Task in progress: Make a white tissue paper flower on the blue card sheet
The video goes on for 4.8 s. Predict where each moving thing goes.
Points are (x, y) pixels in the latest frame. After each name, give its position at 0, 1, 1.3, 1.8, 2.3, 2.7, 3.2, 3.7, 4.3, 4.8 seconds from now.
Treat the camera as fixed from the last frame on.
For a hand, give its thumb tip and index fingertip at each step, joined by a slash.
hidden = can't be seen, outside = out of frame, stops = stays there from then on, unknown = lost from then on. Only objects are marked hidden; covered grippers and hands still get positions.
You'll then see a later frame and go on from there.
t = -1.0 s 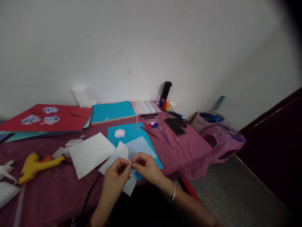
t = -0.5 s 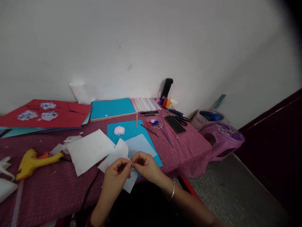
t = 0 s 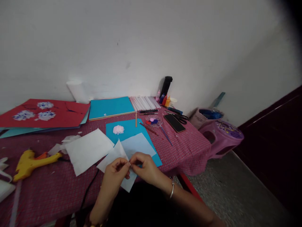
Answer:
thin white tissue paper sheet: (120, 162) (120, 162) (120, 162) (119, 162) (120, 161) (121, 160) (121, 160) (122, 162) (124, 167) (128, 170)
left hand: (130, 164)/(129, 167) (130, 164)/(129, 167) (130, 164)/(130, 167) (130, 164)/(130, 168) (130, 166)/(130, 169) (132, 165)/(131, 168) (132, 166)/(131, 170) (129, 167)/(128, 171) (113, 171)/(111, 168) (119, 167)/(121, 173)
right hand: (132, 165)/(130, 167) (132, 165)/(130, 166) (132, 163)/(130, 165) (132, 163)/(132, 165) (132, 164)/(131, 166) (133, 165)/(132, 166) (133, 164)/(132, 166) (133, 161)/(134, 162) (135, 155)/(133, 156) (131, 159)/(137, 161)

